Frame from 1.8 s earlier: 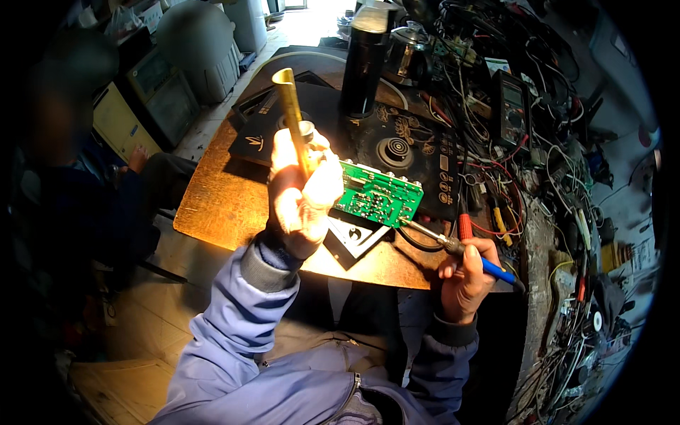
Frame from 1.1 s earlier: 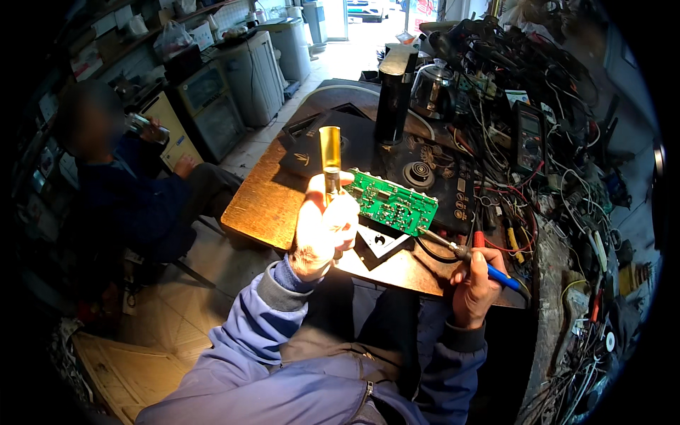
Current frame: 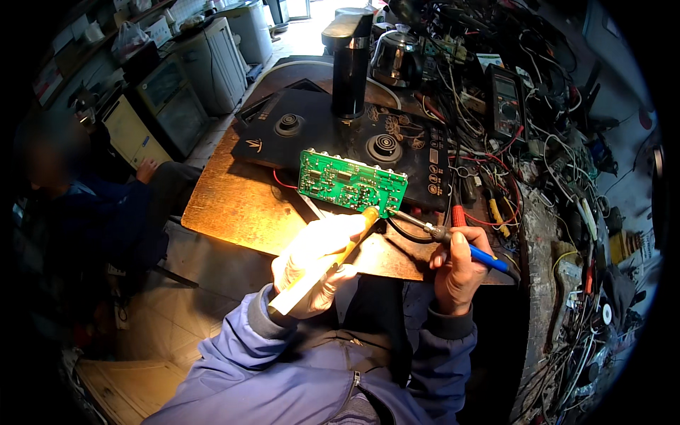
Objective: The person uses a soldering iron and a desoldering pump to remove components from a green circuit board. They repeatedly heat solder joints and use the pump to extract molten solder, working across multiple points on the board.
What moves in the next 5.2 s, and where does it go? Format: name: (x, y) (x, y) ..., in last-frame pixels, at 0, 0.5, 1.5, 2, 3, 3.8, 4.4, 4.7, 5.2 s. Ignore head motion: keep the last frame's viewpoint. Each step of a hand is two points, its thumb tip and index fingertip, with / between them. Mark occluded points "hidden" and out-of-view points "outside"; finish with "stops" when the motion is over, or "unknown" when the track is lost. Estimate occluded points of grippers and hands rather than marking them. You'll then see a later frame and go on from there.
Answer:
gold desoldering pump: (331, 260) (340, 260) (344, 258) (344, 257) (382, 266) (284, 191) (343, 155) (341, 155) (337, 160)
left hand: (358, 268)/(351, 239) (360, 277)/(355, 245) (363, 274)/(355, 244) (364, 274)/(356, 243) (400, 263)/(398, 245) (306, 192)/(307, 181) (355, 168)/(353, 155) (347, 167)/(353, 153) (347, 174)/(351, 156)
right hand: (458, 234)/(455, 234) (455, 236)/(454, 234) (457, 233)/(454, 234) (456, 232)/(453, 234) (468, 239)/(466, 239) (461, 239)/(457, 238) (477, 242)/(468, 239) (465, 243)/(463, 238) (460, 248)/(457, 243)

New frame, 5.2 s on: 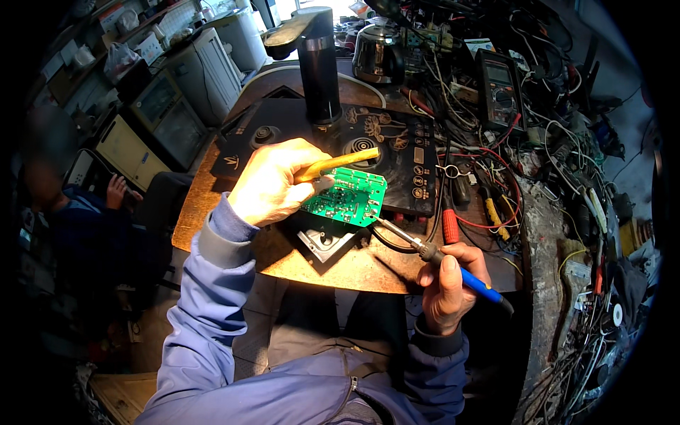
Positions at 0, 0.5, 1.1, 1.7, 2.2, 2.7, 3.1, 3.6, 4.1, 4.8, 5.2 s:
gold desoldering pump: (311, 171) (314, 166) (241, 181) (184, 222) (179, 233) (188, 220) (217, 252) (232, 283) (232, 256) (254, 209) (268, 183)
blue-handled soldering iron: (440, 260) (444, 250) (447, 248) (448, 248) (448, 247) (448, 248) (450, 248) (449, 246) (451, 246) (442, 249) (440, 254)
left hand: (323, 185)/(326, 165) (330, 186)/(324, 167) (243, 171)/(263, 154) (126, 192)/(179, 232) (152, 219)/(160, 225) (182, 213)/(178, 178) (196, 219)/(212, 207) (233, 282)/(246, 275) (236, 263)/(247, 249) (228, 193)/(254, 187) (273, 186)/(286, 158)
right hand: (449, 258)/(447, 252) (452, 256)/(452, 241) (464, 251)/(457, 236) (463, 250)/(456, 234) (466, 251)/(458, 238) (465, 251)/(459, 236) (467, 252)/(459, 237) (468, 250)/(459, 236) (464, 251)/(460, 232) (440, 255)/(449, 241) (446, 255)/(447, 243)

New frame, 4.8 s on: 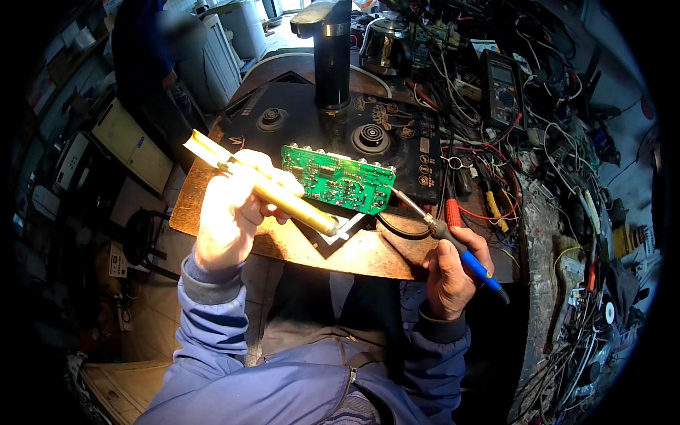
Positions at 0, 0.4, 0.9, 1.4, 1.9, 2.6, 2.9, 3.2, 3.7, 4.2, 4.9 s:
gold desoldering pump: (266, 187) (283, 159) (313, 126) (301, 131) (300, 137) stops
blue-handled soldering iron: (446, 237) (444, 241) (444, 239) (460, 225) (447, 229) stops
left hand: (240, 168)/(266, 165) (290, 162)/(302, 136) (293, 117)/(318, 109) (281, 123)/(305, 116) (284, 126)/(306, 122) stops
right hand: (444, 242)/(453, 229) (450, 242)/(451, 231) (452, 239)/(452, 229) (479, 223)/(467, 219) (461, 227)/(455, 220) (458, 226)/(454, 221) (461, 224)/(453, 221) (456, 225)/(454, 220) (454, 226)/(455, 220) stops

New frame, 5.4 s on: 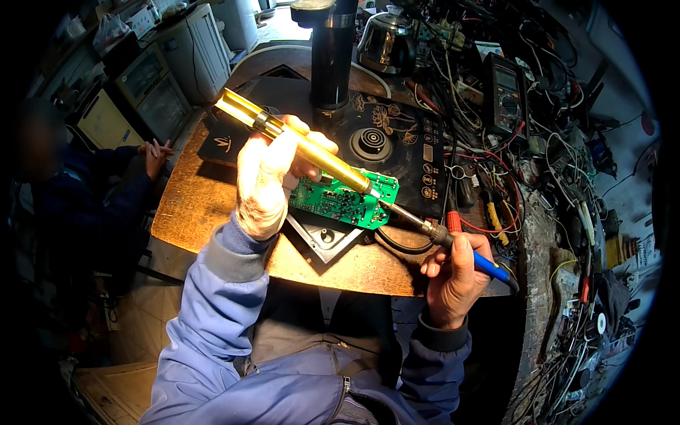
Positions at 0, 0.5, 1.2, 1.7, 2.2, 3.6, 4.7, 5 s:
right hand: (459, 239)/(457, 238) (453, 245)/(457, 239) (455, 248)/(456, 229) (460, 245)/(454, 233) (451, 254)/(451, 238) (455, 261)/(453, 242) (455, 255)/(450, 235) (454, 252)/(446, 233)

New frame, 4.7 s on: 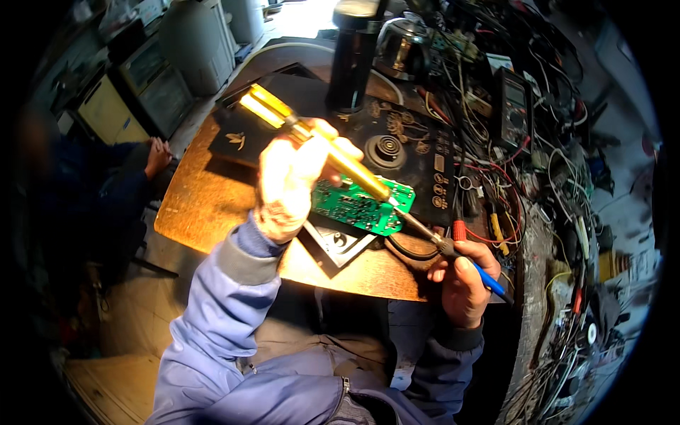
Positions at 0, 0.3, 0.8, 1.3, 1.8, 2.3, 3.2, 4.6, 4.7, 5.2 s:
gold desoldering pump: (318, 143) (324, 145) (306, 188) (344, 260) (308, 175) (328, 178) (299, 157) (311, 158) (313, 157) (310, 153)
blue-handled soldering iron: (452, 252) (451, 251) (450, 250) (447, 253) (449, 256) (455, 258) (448, 255) (423, 224) (424, 221) (429, 222)
left hand: (319, 139)/(333, 132) (314, 137)/(329, 133) (326, 204)/(326, 167) (380, 277)/(368, 239) (272, 153)/(305, 141) (335, 184)/(339, 156) (270, 121)/(303, 131) (274, 126)/(309, 130) (275, 128)/(310, 130) (272, 124)/(305, 128)
right hand: (462, 263)/(458, 244) (462, 260)/(455, 242) (458, 257)/(453, 241) (453, 259)/(449, 243) (453, 262)/(449, 246) (463, 261)/(456, 245) (457, 260)/(451, 246) (382, 228)/(410, 196) (382, 226)/(413, 194) (376, 225)/(421, 195)

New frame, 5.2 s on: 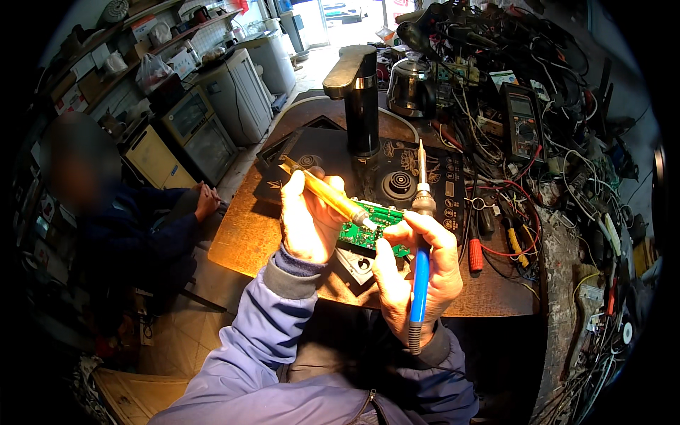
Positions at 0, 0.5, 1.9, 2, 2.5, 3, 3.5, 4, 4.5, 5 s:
gold desoldering pump: (327, 194) (301, 208) (145, 241) (147, 240) (146, 246) (166, 248) (209, 269) (209, 260) (209, 261) (186, 255)
blue-handled soldering iron: (422, 239) (448, 270) (474, 285) stops
left hand: (295, 174)/(322, 175) (276, 186)/(301, 184) (136, 239)/(136, 203) (139, 238)/(140, 203) (128, 233)/(138, 213) (185, 241)/(190, 235) (218, 266)/(217, 255) (197, 255)/(214, 256) (201, 257)/(216, 258) (165, 259)/(206, 269)
right hand: (380, 246)/(410, 217) (431, 270)/(444, 252) (469, 266)/(479, 247) (469, 266)/(479, 247) (468, 267)/(479, 248) stops

